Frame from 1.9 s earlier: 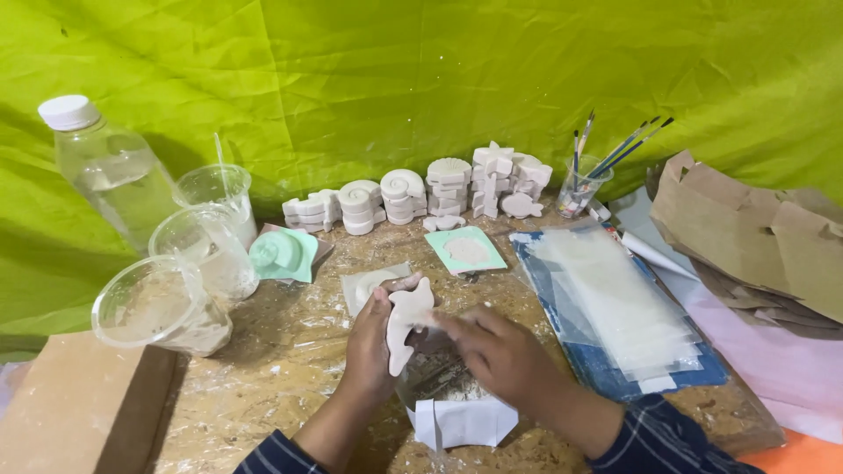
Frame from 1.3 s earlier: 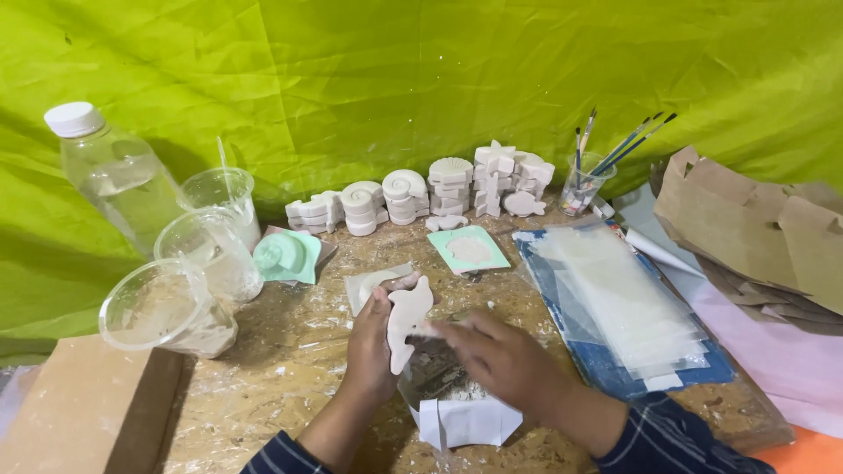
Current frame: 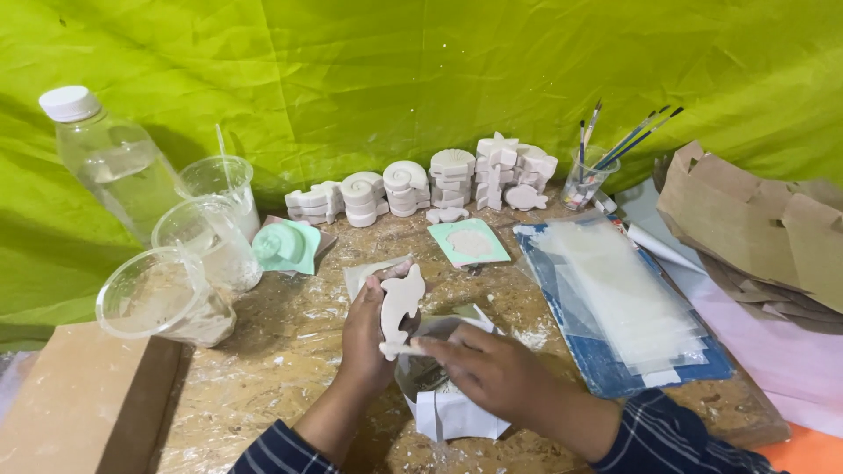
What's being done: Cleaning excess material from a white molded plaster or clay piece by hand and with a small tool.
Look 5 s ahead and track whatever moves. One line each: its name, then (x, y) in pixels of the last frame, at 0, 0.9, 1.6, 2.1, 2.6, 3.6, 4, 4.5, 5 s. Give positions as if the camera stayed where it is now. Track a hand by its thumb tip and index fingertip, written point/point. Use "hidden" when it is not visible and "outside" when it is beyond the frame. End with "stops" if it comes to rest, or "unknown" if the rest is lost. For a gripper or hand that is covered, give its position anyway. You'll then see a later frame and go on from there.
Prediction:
white plaster dolphin: (399, 305) (407, 312) (410, 318) (413, 317) (413, 319) (413, 319) (409, 318) stops
small plaster-coated scraping tool: (408, 349) (416, 332) (435, 291) (430, 295) (430, 306) (421, 326) (442, 287) (433, 302) (436, 307)
left hand: (372, 278)/(408, 269) (385, 283)/(417, 277) (387, 285)/(423, 278) (391, 285)/(427, 277) (390, 288)/(424, 279) (390, 288)/(424, 277) (384, 286)/(418, 276) stops
right hand: (448, 367)/(420, 343) (451, 358)/(425, 324) (465, 320)/(446, 285) (462, 325)/(440, 289) (459, 334)/(437, 296) (457, 351)/(430, 320) (473, 314)/(452, 281) (467, 324)/(442, 293) (470, 330)/(446, 296)

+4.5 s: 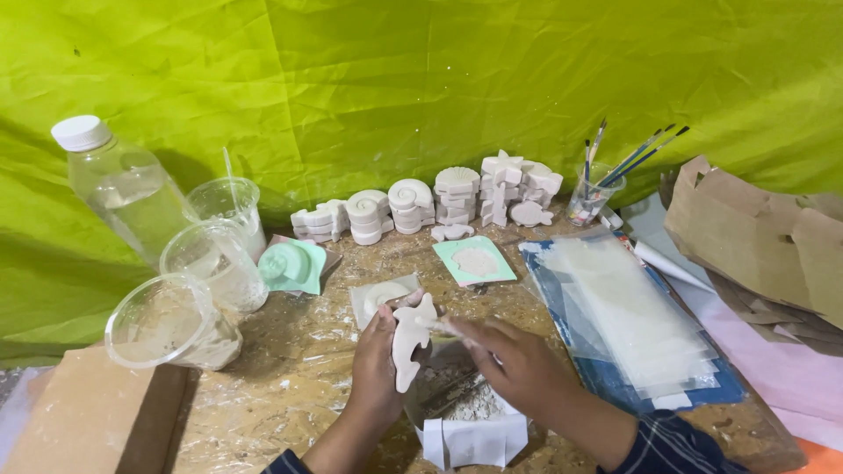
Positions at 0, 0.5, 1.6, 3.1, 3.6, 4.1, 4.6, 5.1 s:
small plaster-coated scraping tool: (440, 325) (443, 330) (423, 365) (443, 327) (422, 365) (429, 359) (434, 326) (446, 318)
left hand: (386, 307)/(417, 295) (388, 310)/(421, 295) (393, 311)/(427, 297) (400, 315)/(434, 304) (396, 311)/(431, 302) (389, 305)/(425, 298) (396, 312)/(431, 296) (401, 313)/(433, 301)
right hand: (475, 348)/(450, 316) (477, 354)/(453, 320) (464, 388)/(432, 355) (478, 354)/(454, 318) (464, 388)/(431, 355) (459, 383)/(432, 351) (471, 354)/(449, 320) (477, 350)/(457, 309)

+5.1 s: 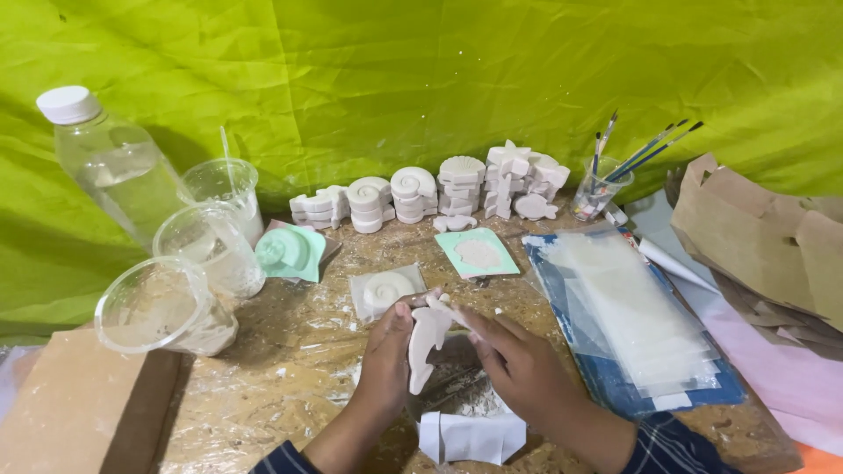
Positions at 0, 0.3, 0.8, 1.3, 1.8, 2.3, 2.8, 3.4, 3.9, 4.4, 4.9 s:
white plaster dolphin: (424, 340) (423, 338) (427, 337) (426, 341) (417, 331) (411, 328) (413, 329) (410, 324) (419, 334) stops
small plaster-coated scraping tool: (449, 311) (436, 333) (433, 335) (432, 337) (422, 352) (438, 322) (450, 307) (438, 327) (456, 309) (444, 318) (422, 363)
left hand: (404, 305)/(437, 293) (401, 302)/(437, 290) (404, 302)/(441, 294) (404, 307)/(438, 296) (393, 298)/(428, 289) (389, 297)/(421, 284) (392, 297)/(426, 283) (388, 293)/(421, 281) (395, 302)/(431, 293) stops
right hand: (480, 345)/(461, 302) (470, 364)/(447, 324) (466, 368)/(442, 328) (468, 371)/(442, 331) (459, 380)/(433, 343) (471, 354)/(446, 319) (481, 335)/(461, 303) (467, 355)/(444, 319) (482, 341)/(462, 303) (479, 342)/(454, 312) (462, 376)/(432, 354)

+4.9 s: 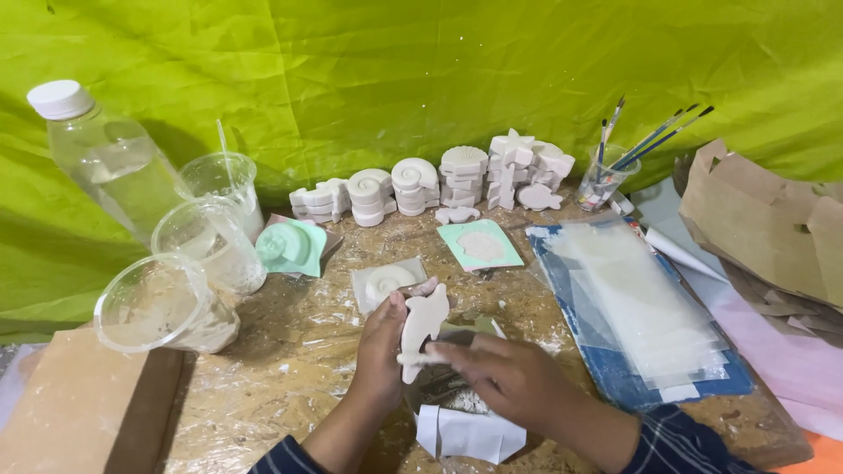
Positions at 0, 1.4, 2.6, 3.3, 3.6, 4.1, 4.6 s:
small plaster-coated scraping tool: (424, 358) (434, 349) (428, 354) (447, 322) (451, 309) (435, 341) (431, 339)
right hand: (465, 371)/(434, 349) (465, 365)/(436, 334) (464, 380)/(435, 345) (478, 346)/(453, 312) (485, 338)/(457, 300) (465, 364)/(439, 332) (464, 370)/(439, 330)

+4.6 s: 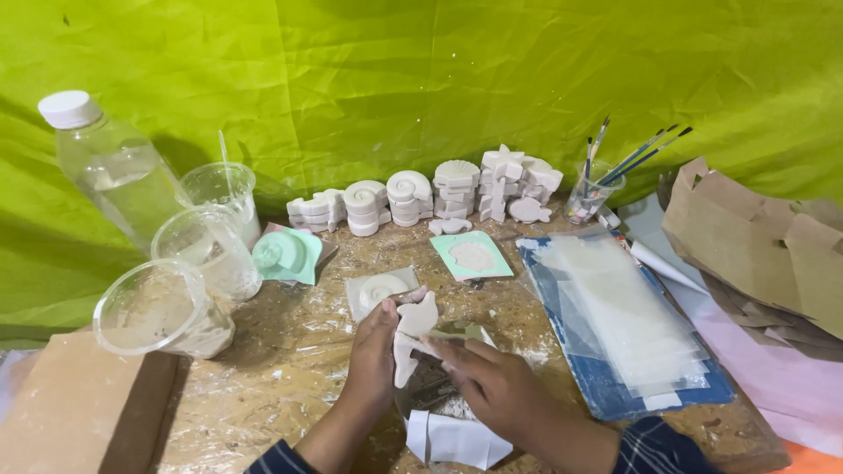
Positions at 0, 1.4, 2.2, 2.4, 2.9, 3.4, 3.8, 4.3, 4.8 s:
small plaster-coated scraping tool: (421, 345) (429, 339) (427, 332) (419, 356) (434, 313) (436, 311) (427, 335) (439, 312) (439, 308)
right hand: (454, 375)/(430, 337) (462, 365)/(436, 330) (463, 352)/(436, 321) (451, 380)/(422, 347) (462, 345)/(439, 305) (469, 340)/(446, 304) (450, 360)/(426, 334) (469, 341)/(442, 308) (471, 339)/(449, 304)

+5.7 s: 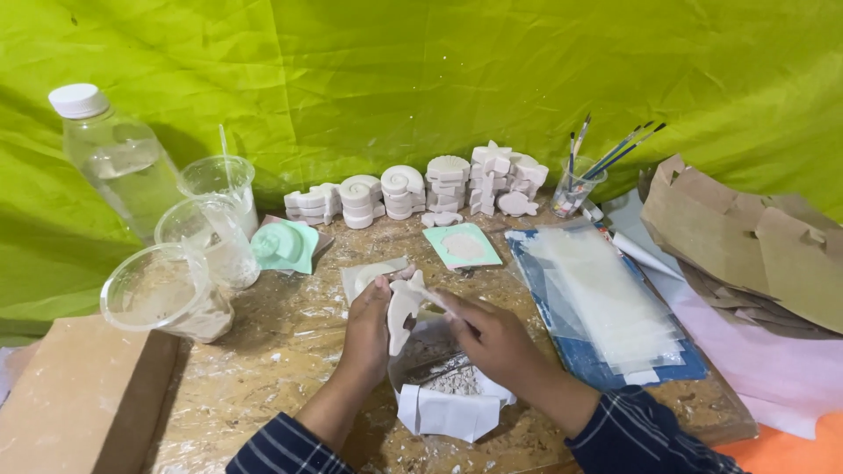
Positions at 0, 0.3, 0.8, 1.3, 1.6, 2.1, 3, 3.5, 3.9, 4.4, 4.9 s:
small plaster-coated scraping tool: (431, 295) (423, 309) (425, 303) (426, 298) (423, 301) (437, 286) (431, 296) (430, 296) (421, 322) (434, 288) (429, 301)
right hand: (454, 324)/(434, 287) (444, 335)/(424, 304) (448, 327)/(427, 295) (454, 324)/(432, 293) (449, 328)/(430, 296) (459, 312)/(440, 285) (457, 323)/(433, 290) (459, 318)/(437, 291) (443, 343)/(423, 315) (464, 313)/(439, 285) (457, 324)/(432, 294)

